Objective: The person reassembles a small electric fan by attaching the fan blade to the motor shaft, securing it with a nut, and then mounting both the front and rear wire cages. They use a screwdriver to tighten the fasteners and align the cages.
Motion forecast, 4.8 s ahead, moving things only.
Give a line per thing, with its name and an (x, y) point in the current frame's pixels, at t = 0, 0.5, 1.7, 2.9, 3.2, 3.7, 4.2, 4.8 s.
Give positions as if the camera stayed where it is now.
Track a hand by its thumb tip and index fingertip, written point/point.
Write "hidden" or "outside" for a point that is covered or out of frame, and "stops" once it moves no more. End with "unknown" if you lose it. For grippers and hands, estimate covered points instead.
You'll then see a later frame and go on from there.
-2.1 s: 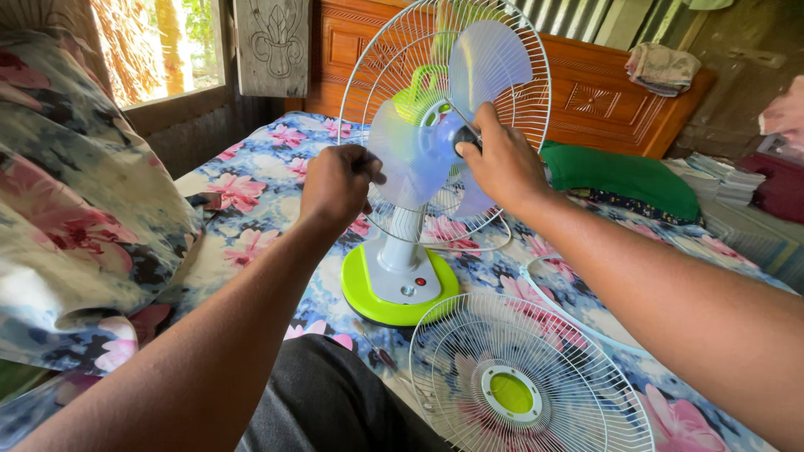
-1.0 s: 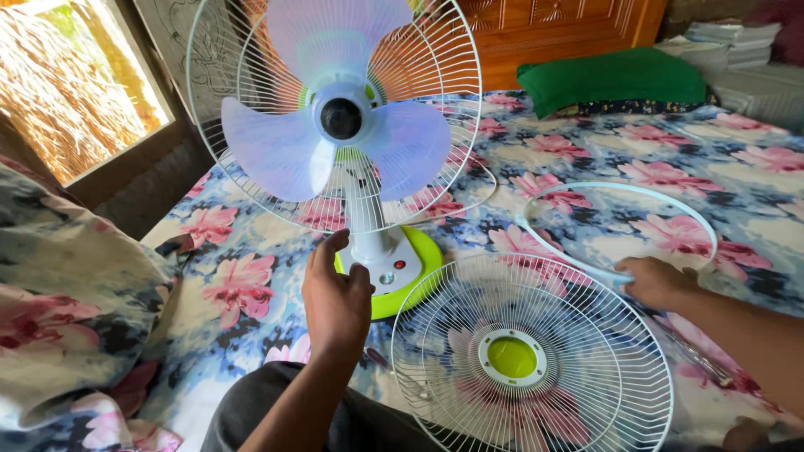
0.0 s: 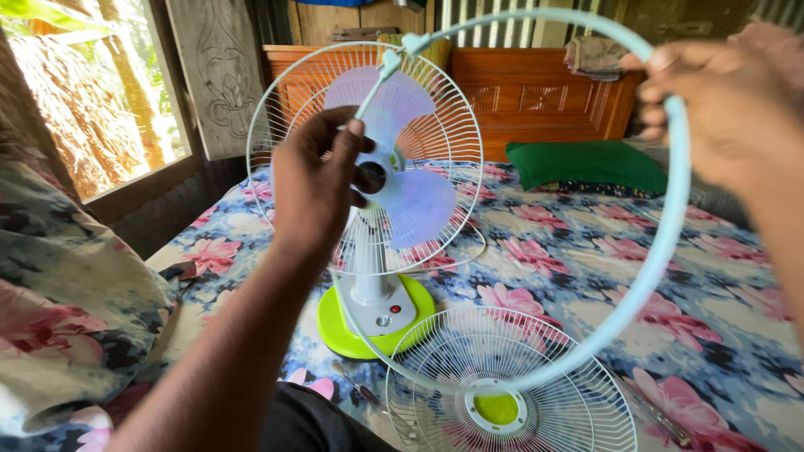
light blue plastic rim ring: (509, 201) (370, 154) (363, 159) (362, 158) (369, 158) (353, 158) (374, 156) (363, 165)
clear-handled screwdriver: (656, 413) (656, 413) (656, 413) (656, 413) (656, 413) (656, 413) (645, 341) (410, 21)
left hand: (361, 130)/(363, 126) (286, 71)/(282, 64) (246, 162)/(244, 155) (266, 213)/(270, 216) (272, 211)/(274, 216) (267, 212)/(272, 215) (261, 127)/(242, 113) (369, 49)/(358, 35)
right hand: (656, 74)/(637, 71) (480, 109)/(473, 111) (483, 171)/(482, 169) (473, 209)/(472, 206) (489, 224)/(489, 229) (679, 390)/(684, 391) (640, 316)/(637, 322) (439, 43)/(434, 31)

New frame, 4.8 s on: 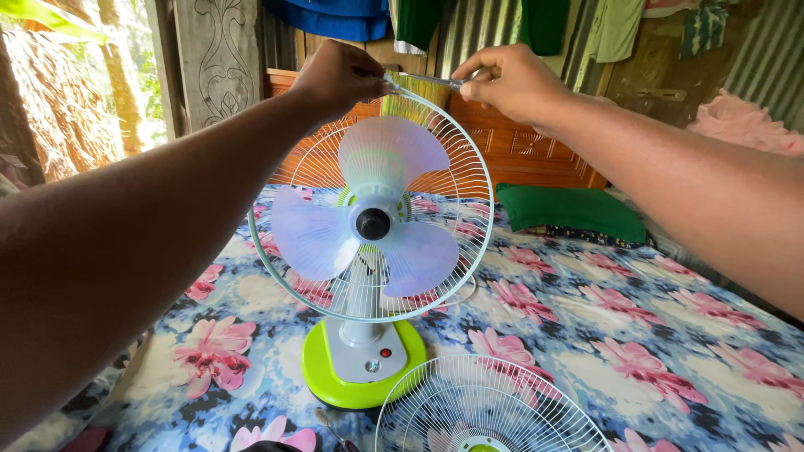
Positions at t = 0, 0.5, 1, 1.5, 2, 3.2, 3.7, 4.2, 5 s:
clear-handled screwdriver: (450, 83) (436, 84) (433, 82) (436, 87) (432, 87) (436, 91) (439, 92) (439, 88) (440, 95)
right hand: (461, 93)/(456, 81) (451, 93)/(445, 81) (450, 88)/(442, 78) (451, 80)/(447, 81) (453, 89)/(452, 89) (450, 76)/(451, 92) (447, 74)/(450, 106) (452, 75)/(455, 95) (450, 75)/(452, 108)

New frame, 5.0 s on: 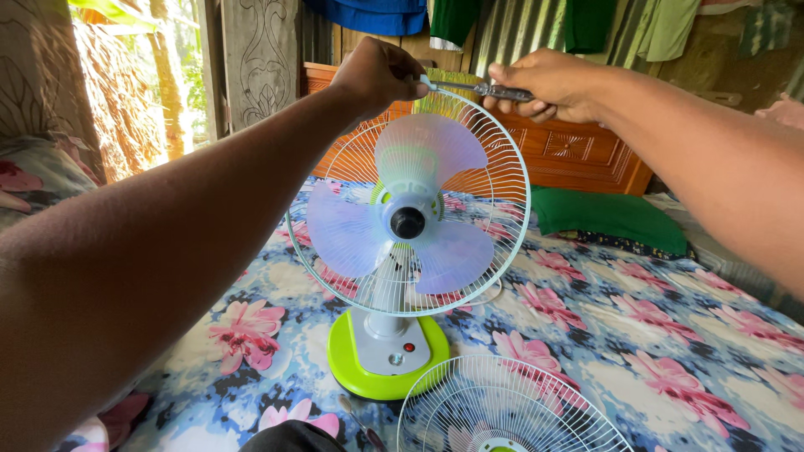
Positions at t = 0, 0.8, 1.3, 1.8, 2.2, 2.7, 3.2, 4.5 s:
clear-handled screwdriver: (489, 90) (535, 164) (536, 227) (524, 123) (480, 87) stops
left hand: (424, 93)/(418, 81) (310, 146)/(312, 141) (297, 232)/(288, 230) (329, 117)/(317, 99) (422, 85)/(417, 76) (421, 84)/(417, 76) (418, 87)/(415, 76) (418, 87)/(403, 76)
right hand: (492, 71)/(491, 104) (518, 182)/(524, 179) (518, 243)/(526, 245) (549, 132)/(539, 129) (498, 84)/(489, 85) (500, 85)/(493, 79) (496, 75)/(497, 80) (499, 66)/(497, 93)

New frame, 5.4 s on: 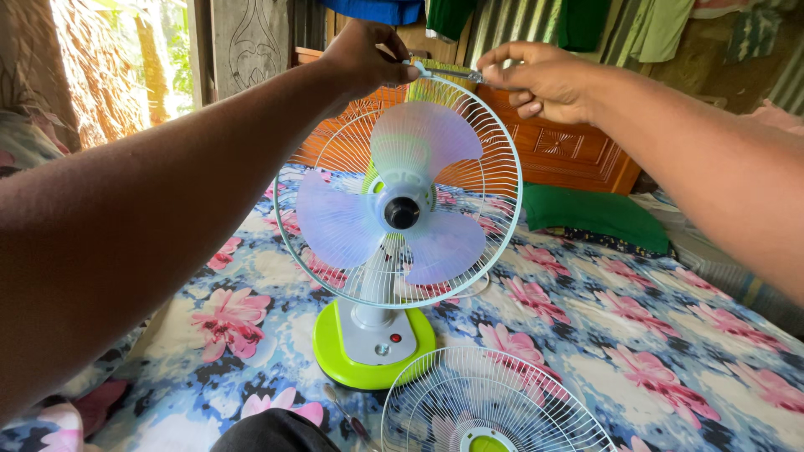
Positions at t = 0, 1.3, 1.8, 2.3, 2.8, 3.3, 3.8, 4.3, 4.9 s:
light blue plastic rim ring: (398, 190) (400, 188) (403, 196) (406, 197) (415, 187) stops
wire fan grille with green center cap: (491, 423) (491, 423) (491, 423) (491, 423) (491, 423) outside (645, 441) (622, 354) outside
clear-handled screwdriver: (472, 77) (506, 99) (509, 136) (512, 202) (557, 241) outside hidden hidden hidden
left hand: (415, 75)/(402, 64) (340, 110)/(333, 91) (290, 146)/(282, 136) (294, 238)/(281, 213) (304, 253)/(275, 241) (391, 422)/(388, 419) (362, 300)/(402, 305) (405, 202)/(427, 212) (557, 59)/outside
right hand: (490, 75)/(485, 75) (496, 134)/(505, 134) (504, 152)/(522, 146) (513, 214)/(533, 198) (539, 263)/(556, 269) (612, 440)/outside outside/(764, 383) (705, 280)/(647, 292) (671, 170)/(662, 94)

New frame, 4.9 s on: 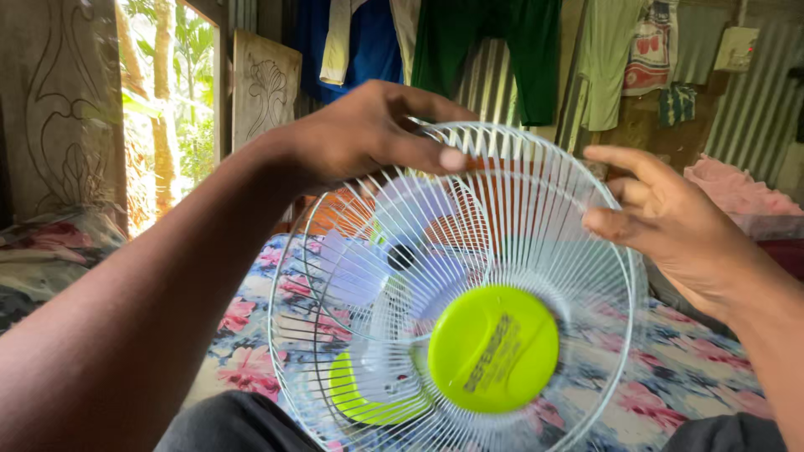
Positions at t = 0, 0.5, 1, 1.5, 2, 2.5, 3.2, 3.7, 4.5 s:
wire fan grille with green center cap: (477, 320) (443, 239) (415, 261) (419, 252) stops
left hand: (462, 166)/(470, 125) (339, 228)/(337, 226) (335, 235)/(313, 225) (334, 221)/(316, 217) (336, 220)/(323, 221) (353, 238)/(325, 217) (349, 227)/(306, 216) (357, 231)/(318, 217) (356, 232)/(330, 222)
right hand: (586, 219)/(581, 170) (572, 215)/(575, 203) (513, 262)/(514, 255) (521, 255)/(524, 244) (514, 253)/(517, 242) (515, 247)/(515, 242) (517, 244)/(511, 241) (520, 245)/(518, 240) (519, 247)/(521, 245)

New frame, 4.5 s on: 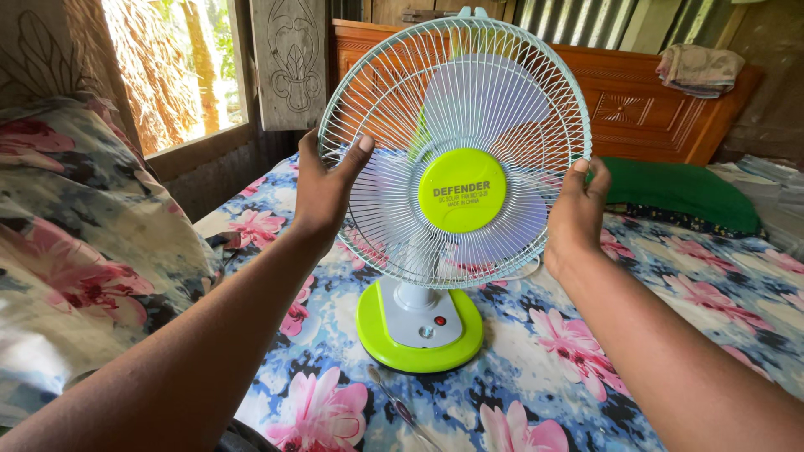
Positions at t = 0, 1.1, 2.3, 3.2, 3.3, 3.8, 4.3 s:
left hand: (367, 141)/(332, 127) (330, 125)/(329, 130) (348, 127)/(336, 133) (363, 124)/(344, 105) (371, 130)/(340, 111) (369, 135)/(330, 114) (378, 230)/(348, 211)
right hand: (583, 162)/(582, 158) (585, 165)/(572, 164) (591, 169)/(580, 157) (580, 169)/(579, 155) (580, 169)/(578, 154) (581, 171)/(586, 154) (563, 197)/(567, 176)

